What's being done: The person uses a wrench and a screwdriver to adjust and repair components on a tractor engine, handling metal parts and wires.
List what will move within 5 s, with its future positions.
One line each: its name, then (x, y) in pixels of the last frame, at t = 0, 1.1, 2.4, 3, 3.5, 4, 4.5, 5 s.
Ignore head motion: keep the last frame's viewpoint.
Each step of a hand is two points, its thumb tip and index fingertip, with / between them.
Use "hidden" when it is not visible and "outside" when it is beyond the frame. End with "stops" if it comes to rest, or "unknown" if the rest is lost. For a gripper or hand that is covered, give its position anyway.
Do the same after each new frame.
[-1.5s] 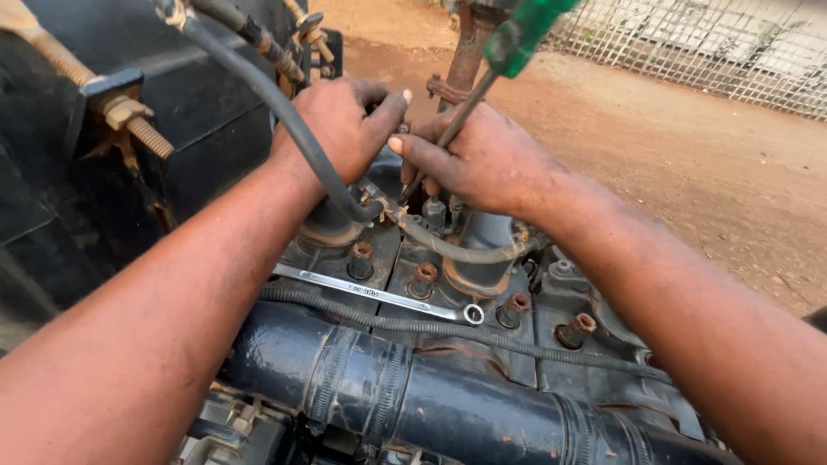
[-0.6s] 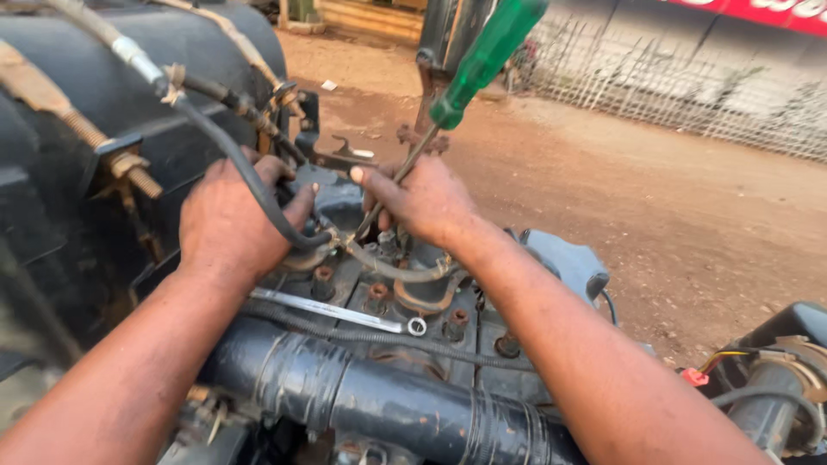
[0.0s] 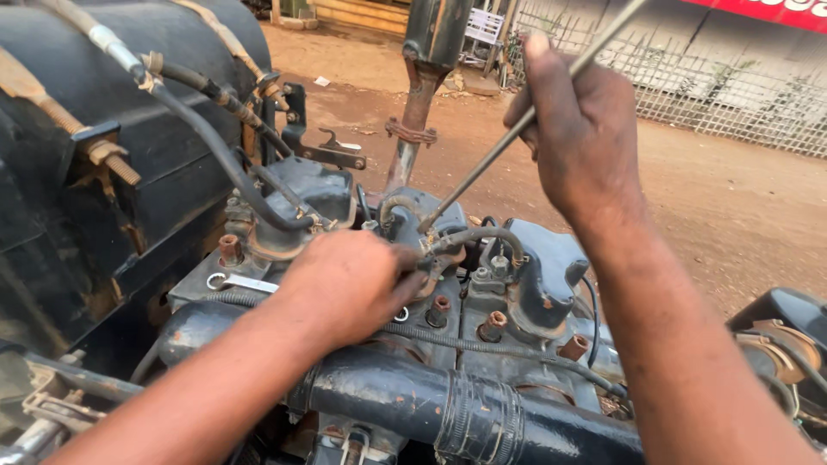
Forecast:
green-handled screwdriver: (594, 49) (730, 57) (362, 242) (313, 206) (311, 241) (346, 272) (355, 240) (355, 245)
left hand: (414, 285)/(401, 276) (406, 248)/(390, 259) (296, 189)/(272, 165) (313, 238)/(314, 228) (336, 274)/(352, 257) (326, 267)/(322, 259) (334, 262)/(322, 258) (333, 269)/(337, 244)
right hand: (540, 50)/(514, 124) (656, 63)/(627, 156) (308, 258)/(323, 237) (302, 255)/(319, 232) (288, 270)/(305, 250) (311, 271)/(328, 255) (310, 257)/(327, 248) (312, 259)/(337, 257)

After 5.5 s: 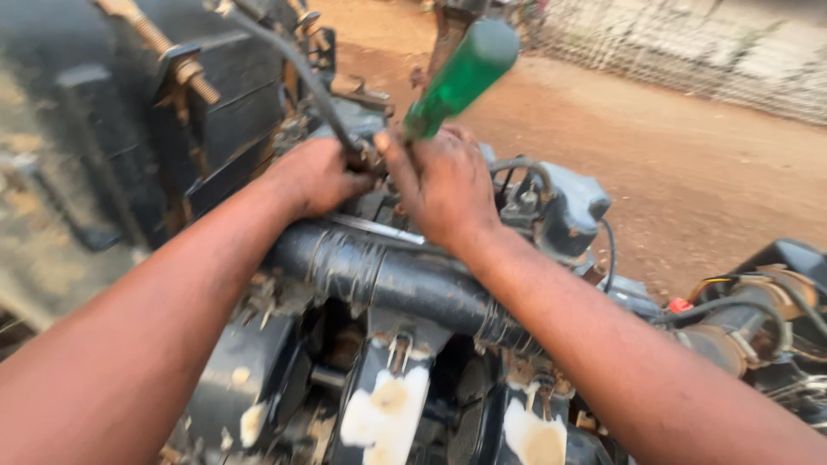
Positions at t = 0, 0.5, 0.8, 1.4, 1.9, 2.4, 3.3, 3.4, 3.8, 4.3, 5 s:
green-handled screwdriver: (423, 121) (379, 100) (414, 110) (392, 134) (387, 134) (442, 105) (476, 79) (467, 76) (472, 67) (449, 63) (403, 100)
left hand: (373, 189)/(377, 173) (378, 178)/(363, 155) (383, 181)/(369, 165) (373, 185)/(361, 167) (373, 183)/(361, 165) (376, 184)/(366, 168) (366, 188)/(357, 176) (365, 187)/(358, 175) (367, 187)/(357, 172) stops
right hand: (382, 150)/(400, 166) (358, 137)/(377, 146) (381, 134)/(398, 135) (365, 153)/(384, 158) (364, 151)/(381, 149) (388, 129)/(399, 142) (426, 100)/(415, 124) (419, 102)/(411, 122) (414, 107)/(417, 109) (396, 115)/(415, 109) (380, 137)/(380, 122)

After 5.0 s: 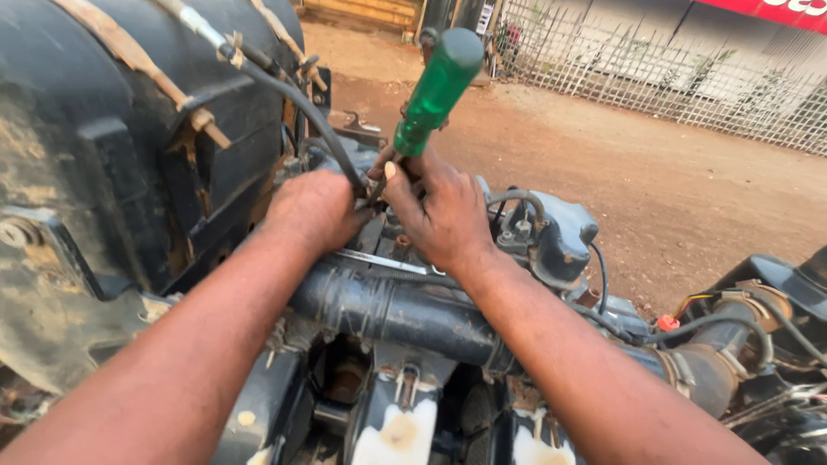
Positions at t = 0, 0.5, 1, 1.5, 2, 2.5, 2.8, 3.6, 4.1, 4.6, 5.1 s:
green-handled screwdriver: (411, 138) (396, 150) (419, 140) (475, 133) (490, 125) (431, 116) (439, 173) (435, 136) (464, 98) (479, 104) (485, 107)
right hand: (389, 174)/(387, 159) (379, 175)/(383, 167) (379, 169)/(391, 173) (413, 151)/(404, 179) (421, 144)/(412, 173) (372, 160)/(395, 159) (364, 184)/(381, 182) (365, 173)/(387, 180) (386, 154)/(392, 167) (400, 152)/(399, 173) (402, 146)/(396, 175)

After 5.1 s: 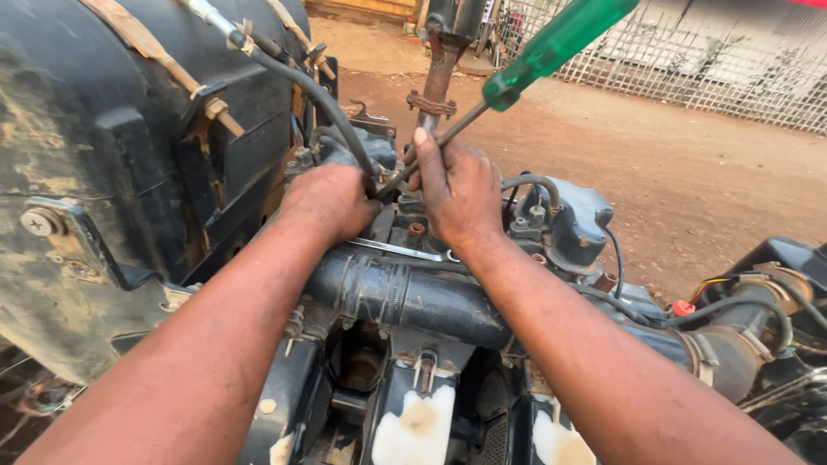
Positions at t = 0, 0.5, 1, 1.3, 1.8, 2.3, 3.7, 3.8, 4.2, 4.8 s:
green-handled screwdriver: (500, 92) (483, 96) (494, 97) (496, 92) (496, 87) (482, 97) (506, 108) (501, 119) (470, 218) (427, 223)
left hand: (380, 212)/(368, 194) (382, 217)/(362, 202) (386, 211)/(370, 193) (384, 213)/(370, 191) (385, 211)/(369, 191) (350, 210)/(343, 202) (300, 194)/(294, 194) (298, 194)/(292, 194) (307, 200)/(302, 192) (308, 195)/(304, 189)
right hand: (417, 134)/(411, 164) (403, 146)/(406, 157) (429, 129)/(419, 155) (430, 125)/(423, 156) (427, 127)/(423, 154) (420, 140)/(421, 141) (432, 135)/(423, 150) (424, 140)/(417, 153) (369, 192)/(383, 210) (336, 203)/(349, 196)

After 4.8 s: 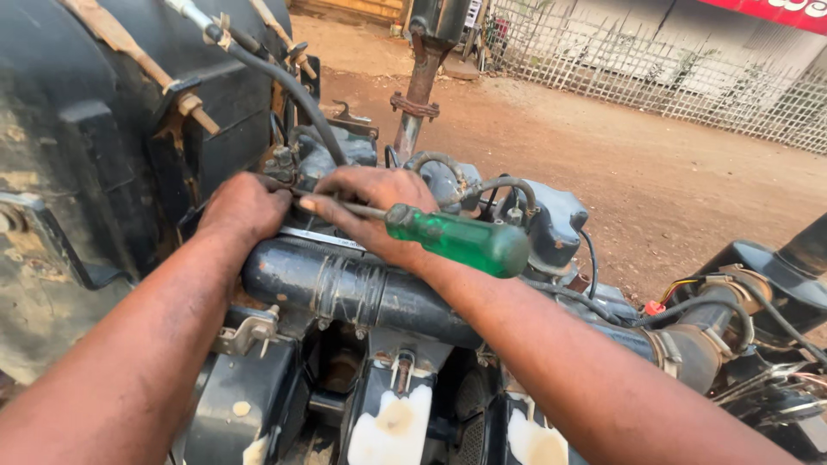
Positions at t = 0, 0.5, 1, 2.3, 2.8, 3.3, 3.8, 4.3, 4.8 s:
green-handled screwdriver: (403, 222) (387, 234) (397, 236) (471, 269) (508, 194) (491, 212) (431, 208) (390, 220) (425, 223)
right hand: (312, 201)/(326, 195) (308, 208)/(313, 200) (316, 204)/(311, 194) (352, 221)/(349, 219) (388, 187)/(366, 205) (366, 196)/(346, 203) (331, 188)/(327, 189) (301, 208)/(296, 193) (322, 180)/(337, 197)

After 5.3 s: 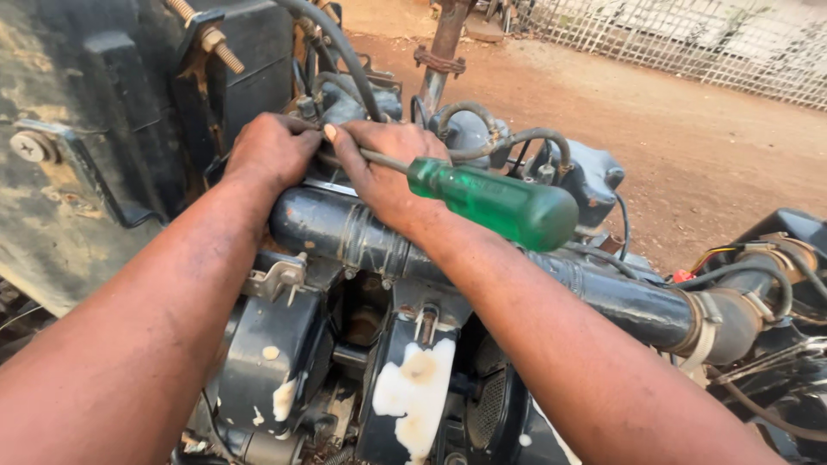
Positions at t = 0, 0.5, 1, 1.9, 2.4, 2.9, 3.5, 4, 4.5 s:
green-handled screwdriver: (426, 177) (432, 215) (440, 197) (432, 162) (452, 139) (463, 178) (469, 165) (455, 194) (476, 155)
left hand: (321, 132)/(315, 129) (324, 130)/(321, 128) (317, 125)/(317, 118) (302, 142)/(285, 148) (295, 139)/(282, 144) (285, 137)/(279, 151) (283, 144)/(275, 156) (307, 148)/(302, 147) (318, 140)/(299, 147)
right hand: (335, 133)/(344, 140) (342, 143)/(344, 134) (324, 137)/(335, 133) (326, 141)/(325, 155) (336, 143)/(337, 156) (339, 144)/(330, 152) (340, 139)/(323, 152) (341, 165)/(332, 155) (347, 147)/(333, 155)

